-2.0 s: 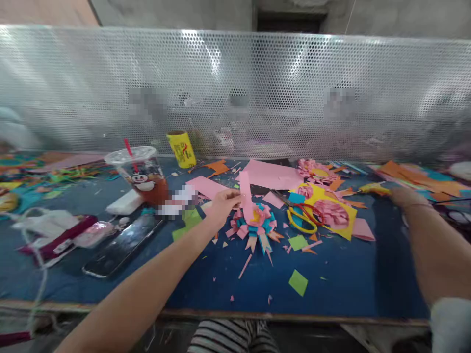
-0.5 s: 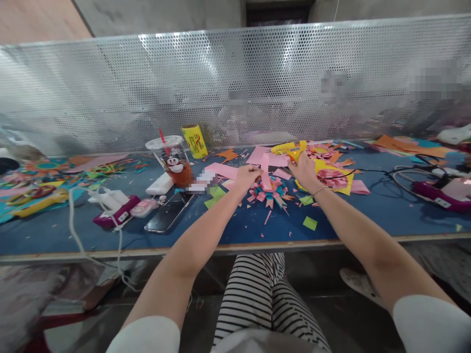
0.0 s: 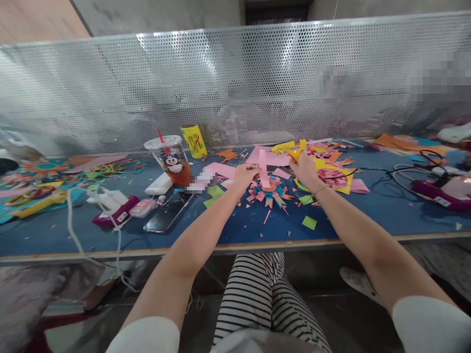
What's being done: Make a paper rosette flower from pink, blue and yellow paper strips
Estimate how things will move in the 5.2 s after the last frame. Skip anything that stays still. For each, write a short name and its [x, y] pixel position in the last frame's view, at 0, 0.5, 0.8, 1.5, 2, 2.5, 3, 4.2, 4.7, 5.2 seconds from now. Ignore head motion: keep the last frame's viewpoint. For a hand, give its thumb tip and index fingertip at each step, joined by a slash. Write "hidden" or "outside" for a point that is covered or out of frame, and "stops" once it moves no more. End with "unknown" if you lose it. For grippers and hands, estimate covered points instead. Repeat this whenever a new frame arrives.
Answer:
yellow hot glue gun: [290, 150] [301, 160] [310, 168] [310, 168] [310, 168] [310, 168] [310, 168] [310, 168] [298, 168] [296, 161]
pink paper strip: [263, 169] [259, 163] [263, 164] [267, 164] [270, 167] [271, 167] [272, 166] [276, 164] [263, 161] [263, 162]
left hand: [260, 170]/[259, 173] [260, 166]/[256, 164] [265, 168]/[258, 166] [267, 167]/[267, 163] [268, 170]/[270, 167] [267, 172]/[270, 170] [273, 170]/[268, 172] [274, 172]/[268, 174] [264, 167]/[260, 170] [262, 169]/[259, 171]

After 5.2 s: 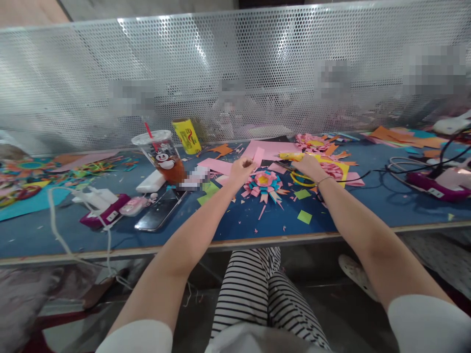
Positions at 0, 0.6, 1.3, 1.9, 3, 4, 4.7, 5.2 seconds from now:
yellow hot glue gun: [291, 155] [288, 144] [288, 143] [300, 161] [304, 163] stops
pink, blue and yellow paper rosette: [263, 182] [263, 182] [263, 182] [263, 182] [262, 184] [268, 157] [263, 155] [261, 156]
pink paper strip: [258, 157] [261, 160] [259, 157] [255, 154] [271, 168] [289, 144] [295, 141] [278, 147]
left hand: [257, 164]/[254, 167] [259, 166]/[256, 169] [258, 164]/[255, 167] [259, 162]/[253, 164] [259, 170]/[253, 176] [254, 156]/[253, 160] stops

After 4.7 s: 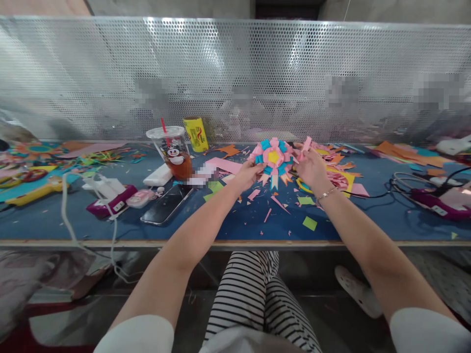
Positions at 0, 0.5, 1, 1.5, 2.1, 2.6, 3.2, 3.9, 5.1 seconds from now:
pink, blue and yellow paper rosette: [274, 158] [271, 159] [275, 161] [276, 161] [276, 160] [275, 160] [273, 160] [277, 161] [272, 168]
pink paper strip: [305, 147] [286, 152] hidden hidden hidden hidden hidden hidden hidden
left hand: [270, 164]/[262, 167] [266, 164]/[260, 165] [270, 167]/[257, 168] [269, 167]/[253, 168] [269, 165]/[254, 168] [268, 165]/[255, 168] [267, 163]/[254, 167] [267, 164]/[262, 158] [263, 162]/[260, 157]
right hand: [302, 152]/[298, 149] [292, 161]/[290, 154] [289, 162]/[286, 155] [288, 162]/[287, 156] [290, 163]/[288, 158] [292, 165]/[291, 160] [291, 161]/[286, 152] [286, 168]/[283, 159] [282, 174]/[274, 169]

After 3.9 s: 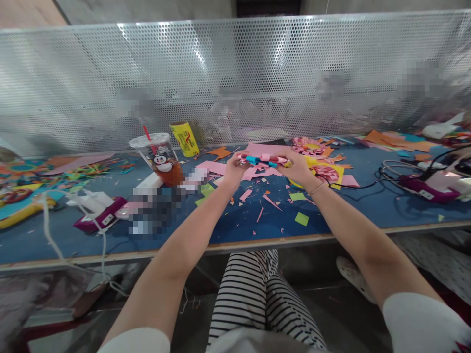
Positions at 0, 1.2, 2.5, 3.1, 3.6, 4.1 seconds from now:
yellow hot glue gun: [312, 163] [312, 163] [312, 163] [300, 164] hidden hidden
pink, blue and yellow paper rosette: [263, 161] [258, 169] [259, 162] [264, 189] stops
left hand: [255, 164]/[250, 159] [252, 162]/[248, 158] [255, 164]/[249, 161] [252, 175]/[243, 178] [247, 180]/[253, 178] [247, 184]/[256, 181]
right hand: [275, 166]/[270, 158] [271, 173]/[262, 169] [281, 161]/[276, 156] [304, 172]/[308, 169] unknown

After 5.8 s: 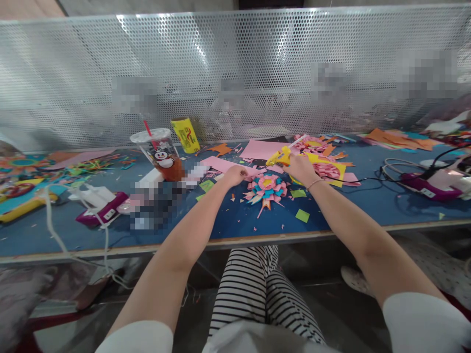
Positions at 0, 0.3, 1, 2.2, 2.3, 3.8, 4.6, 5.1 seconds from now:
yellow hot glue gun: [281, 157] [282, 158] [282, 160] [307, 161] [307, 161] [307, 161] [307, 161] hidden
pink paper strip: [254, 172] [254, 172] [254, 172] [263, 159] [271, 154] [258, 153] [262, 153] [261, 155]
left hand: [244, 177]/[247, 176] [244, 177]/[248, 176] [244, 177]/[248, 176] [256, 163]/[258, 163] [261, 164]/[261, 163] [255, 157]/[253, 158] [257, 158]/[257, 158] [259, 158]/[258, 158]
right hand: [283, 166]/[289, 160] [283, 167]/[289, 162] [283, 167]/[290, 164] [268, 160]/[269, 159] [268, 160]/[271, 162] [261, 163]/[263, 169] stops

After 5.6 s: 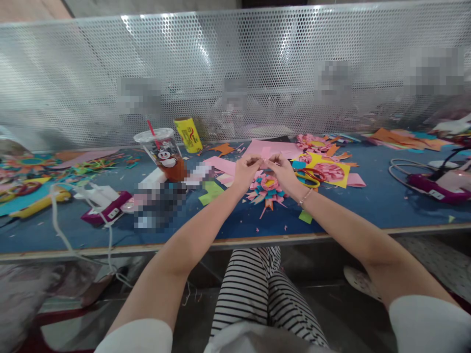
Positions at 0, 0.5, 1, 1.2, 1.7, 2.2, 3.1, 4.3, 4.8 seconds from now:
pink, blue and yellow paper rosette: [269, 185] [269, 185] [269, 185] [269, 185] [269, 185] [270, 185] [264, 165] [264, 158] [241, 138]
pink paper strip: [265, 162] [269, 162] [270, 162] [268, 162] [267, 160] [272, 161] [281, 163] hidden [266, 183]
left hand: [264, 161]/[263, 160] [270, 165]/[269, 165] [271, 166]/[268, 166] [268, 164]/[266, 163] [262, 160]/[263, 163] [266, 179]/[259, 179] [256, 161]/[247, 152] [260, 164]/[256, 157] [242, 149]/[232, 149]

